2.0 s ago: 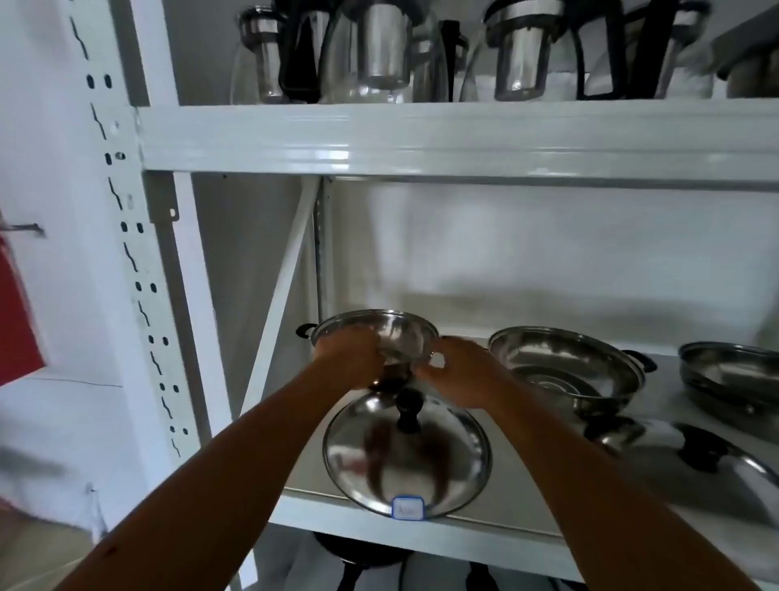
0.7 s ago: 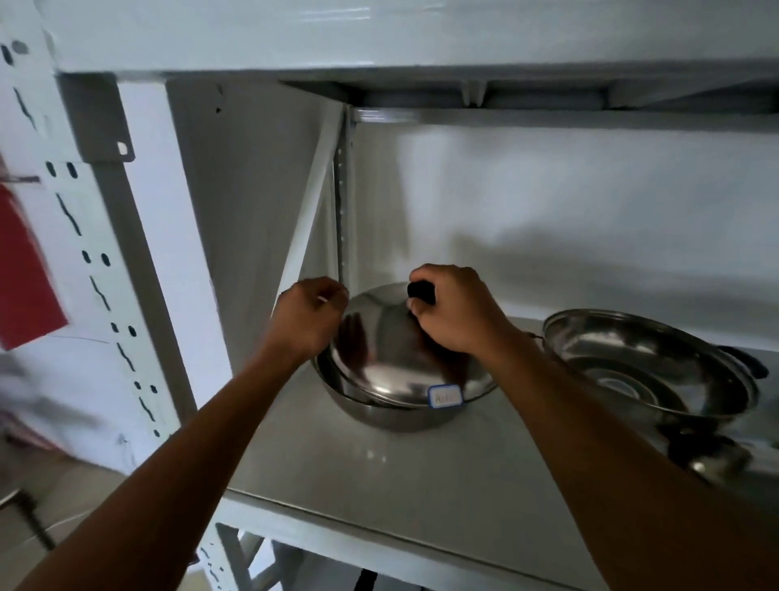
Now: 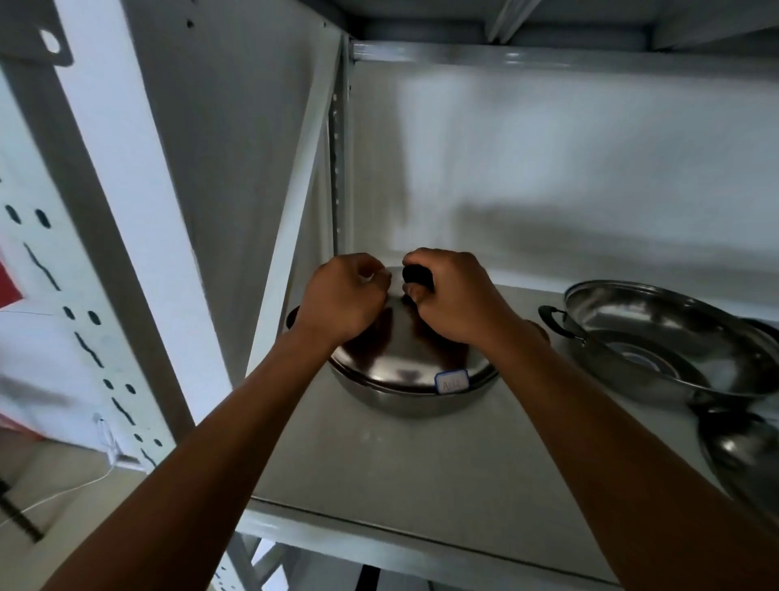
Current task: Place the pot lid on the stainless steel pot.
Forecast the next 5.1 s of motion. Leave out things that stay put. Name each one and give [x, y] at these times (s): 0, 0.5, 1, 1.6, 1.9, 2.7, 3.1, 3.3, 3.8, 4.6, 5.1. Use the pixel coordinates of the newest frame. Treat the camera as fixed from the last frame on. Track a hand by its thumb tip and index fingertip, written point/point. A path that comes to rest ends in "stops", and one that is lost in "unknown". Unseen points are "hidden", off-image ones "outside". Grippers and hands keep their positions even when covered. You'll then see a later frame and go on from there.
steel lid with blue-edged sticker: [414, 334] [413, 335] [412, 335] [391, 318] stops
steel lid with black knob: [745, 457] [745, 457] [745, 457] [745, 457] [745, 457] outside outside [702, 358] [681, 371] [701, 373] [721, 370]
steel two-handled pot: [669, 345] [669, 345] [669, 345] [669, 345] [669, 345] [686, 347] [700, 394] [717, 408] stops
left hand: [384, 264]/[384, 264] [385, 272]/[390, 272] [384, 281]/[391, 287] [530, 281]/[518, 261] [740, 354]/[731, 325] [769, 401]/[731, 402] [764, 401]/[764, 401] [674, 315]/[693, 316] [662, 314]/[672, 318] [668, 316]/[685, 324] outside
right hand: [411, 283]/[403, 266] [408, 279]/[402, 270] [411, 284]/[406, 271] [522, 301]/[525, 263] [733, 357]/[720, 325] outside outside outside [750, 331]/[770, 341] [737, 330]/[731, 323] outside

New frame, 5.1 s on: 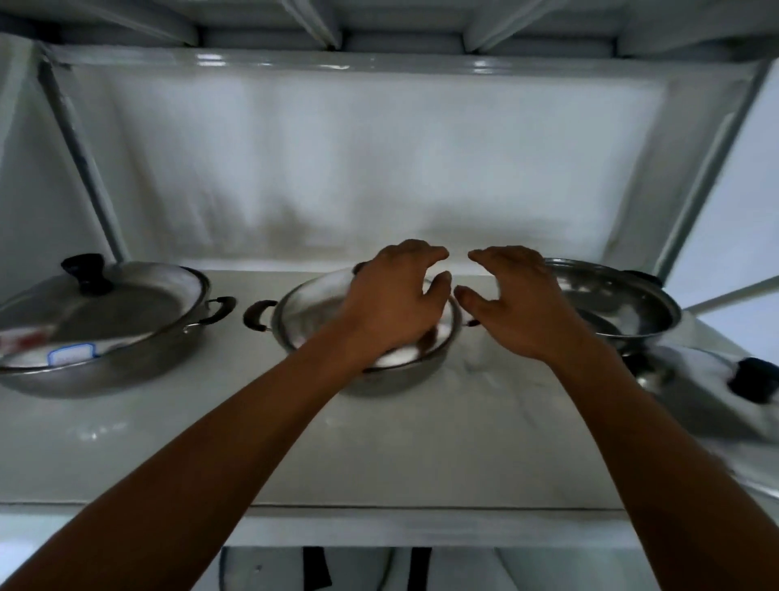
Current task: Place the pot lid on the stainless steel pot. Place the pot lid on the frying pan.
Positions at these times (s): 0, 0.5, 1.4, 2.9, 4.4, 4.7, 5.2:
steel lid with black knob: [718, 408] [718, 408] outside [596, 323] [630, 322] [630, 322] hidden
steel two-handled pot: [602, 307] [602, 307] [600, 305] [619, 353] stops
left hand: [448, 273]/[446, 251] [655, 310]/[639, 286] [618, 341]/[625, 338] [555, 286]/[557, 292] [545, 342]/[538, 324] [419, 440]/[408, 387] outside
right hand: [457, 291]/[471, 253] [669, 321]/[656, 288] outside [617, 279]/[596, 264] [619, 333]/[612, 297] [491, 402]/[494, 355] outside

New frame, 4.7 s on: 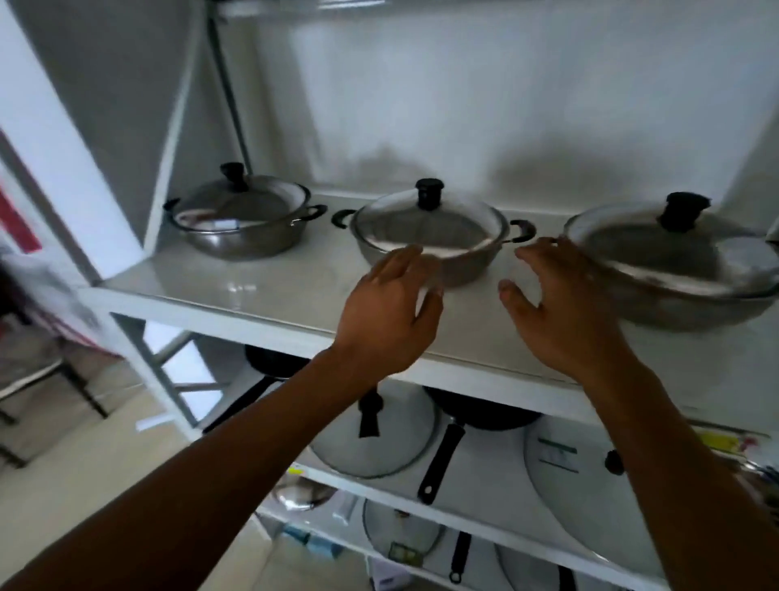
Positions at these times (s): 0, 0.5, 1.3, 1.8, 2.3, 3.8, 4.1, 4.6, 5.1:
black frying pan: [278, 363] [278, 363] [289, 351] [290, 352] [281, 379] [291, 377] [293, 375] [308, 384] [308, 384]
glass lid with black stand handle: [371, 426] [371, 426] [360, 425] [306, 442] [299, 370] [292, 369] [290, 368] [308, 375] [308, 375]
left hand: [437, 291]/[437, 259] [226, 385]/[236, 371] [262, 397]/[261, 382] [255, 399]/[250, 402] [252, 425]/[247, 426] [249, 423]/[243, 426] [253, 424]/[242, 427] [350, 409]/[356, 392] [501, 447]/[492, 416]
right hand: [504, 281]/[519, 250] [292, 383]/[301, 372] [359, 416]/[364, 410] [309, 421]/[316, 406] [297, 354]/[304, 354] [294, 354]/[299, 350] [286, 356]/[299, 346] [362, 397]/[394, 366] [538, 454]/[562, 427]

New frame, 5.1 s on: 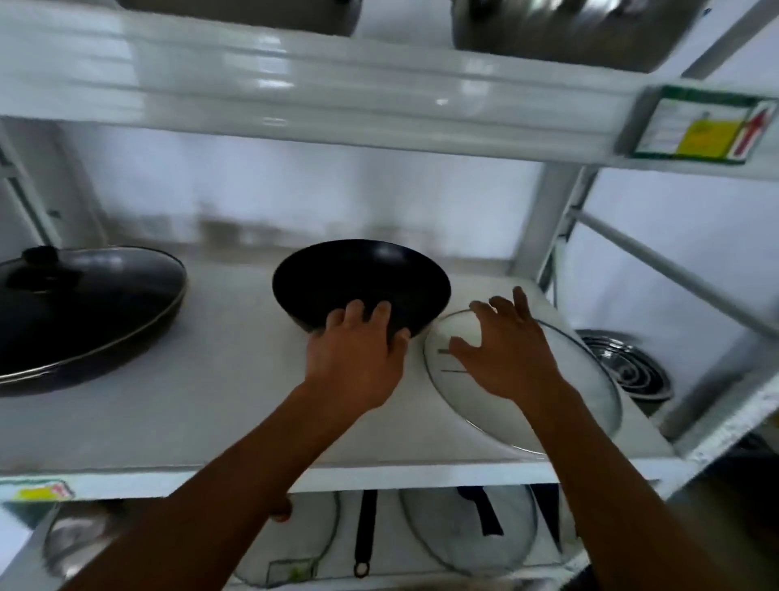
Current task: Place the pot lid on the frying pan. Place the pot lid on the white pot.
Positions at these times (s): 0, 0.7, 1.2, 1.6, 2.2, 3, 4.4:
black frying pan with riveted handle: [362, 286] [373, 291] [368, 311] [370, 312] [358, 313] [333, 333] [333, 333]
glass lid with round knob and label: [523, 380] [539, 390] [442, 314] [384, 308] [374, 305] [332, 313] hidden
left hand: [403, 333]/[384, 302] [343, 355]/[340, 335] [363, 387]/[356, 364] [359, 385]/[351, 359] [358, 385]/[347, 362] [249, 412]/[254, 378] [100, 469]/[109, 461]
right hand: [450, 337]/[472, 300] [534, 351]/[543, 360] [430, 269]/[437, 270] [373, 271]/[380, 268] [363, 269]/[371, 266] [299, 316]/[320, 294] [78, 519]/[94, 488]

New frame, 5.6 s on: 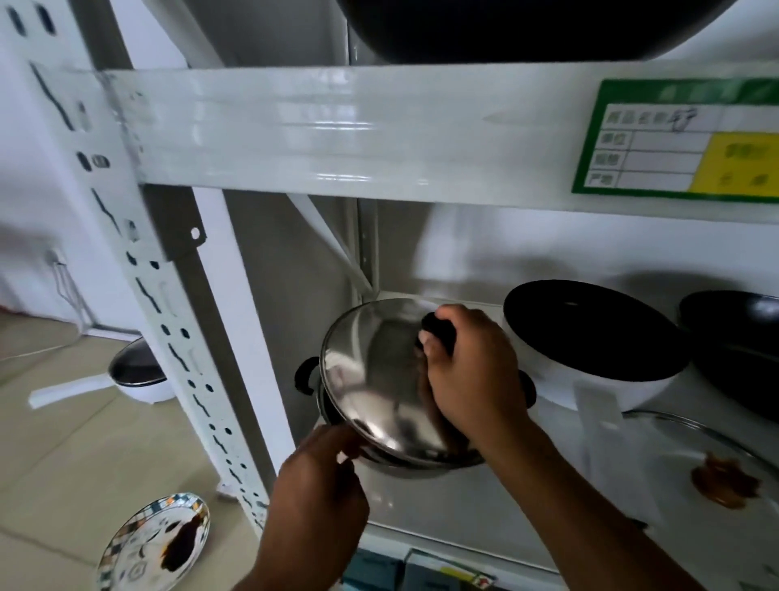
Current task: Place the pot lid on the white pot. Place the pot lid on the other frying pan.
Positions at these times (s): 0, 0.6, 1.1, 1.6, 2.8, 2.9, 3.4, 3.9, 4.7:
small steel lid with black knob: [408, 380] [414, 399] stops
white pot with long handle: [594, 345] [594, 345] [594, 345] [594, 345] [671, 403] [670, 403] [665, 405] [650, 399] [621, 398]
glass lid with gold crown knob: [706, 500] [706, 500] [706, 500] [706, 500] [690, 369] [673, 369] [654, 379] [646, 375] [639, 375]
left hand: [340, 474]/[370, 443] [326, 374]/[338, 369] [403, 352]/[416, 358] [665, 418]/[620, 383] [733, 517]/[659, 430] [722, 497]/[653, 420] [699, 467]/[660, 421] [699, 468]/[654, 423] [647, 492]/[606, 463]
right hand: [427, 333]/[432, 316] [407, 361]/[410, 344] [428, 361]/[433, 332] [738, 458]/[739, 438] [696, 335]/[699, 341] [678, 335]/[675, 336] [664, 337]/[659, 338] [665, 347]/[657, 325] outside

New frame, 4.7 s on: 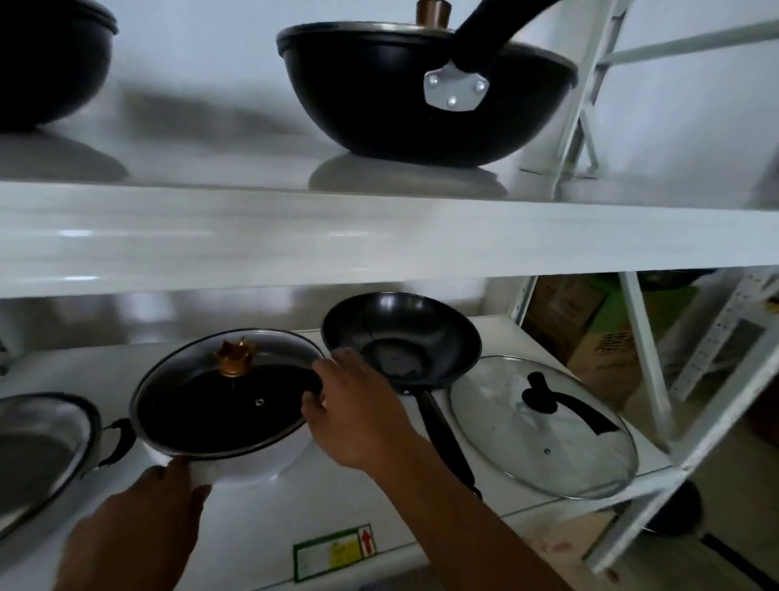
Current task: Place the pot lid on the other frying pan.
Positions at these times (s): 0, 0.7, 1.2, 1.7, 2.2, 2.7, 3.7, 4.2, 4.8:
black frying pan with ring-tipped handle: [402, 339] [402, 339] [399, 342] [402, 341] [404, 339] [437, 375] [451, 387] stops
glass lid with long black handle: [542, 424] [542, 424] [535, 428] [549, 435] [616, 455] [547, 399] [454, 376] stops
left hand: [198, 506]/[176, 490] [503, 404]/[468, 385] [472, 420]/[442, 387] [454, 415]/[452, 418] [444, 414]/[441, 422] [505, 474]/[470, 435] [518, 472]/[498, 448] [517, 469]/[489, 428] [518, 469]/[485, 429]
right hand: [309, 390]/[320, 375] [525, 380]/[522, 373] [565, 408]/[566, 406] [578, 410]/[569, 409] [640, 410]/[645, 422] [590, 356]/[582, 355] [478, 342]/[476, 350] [474, 341]/[470, 348] [473, 344]/[464, 340]

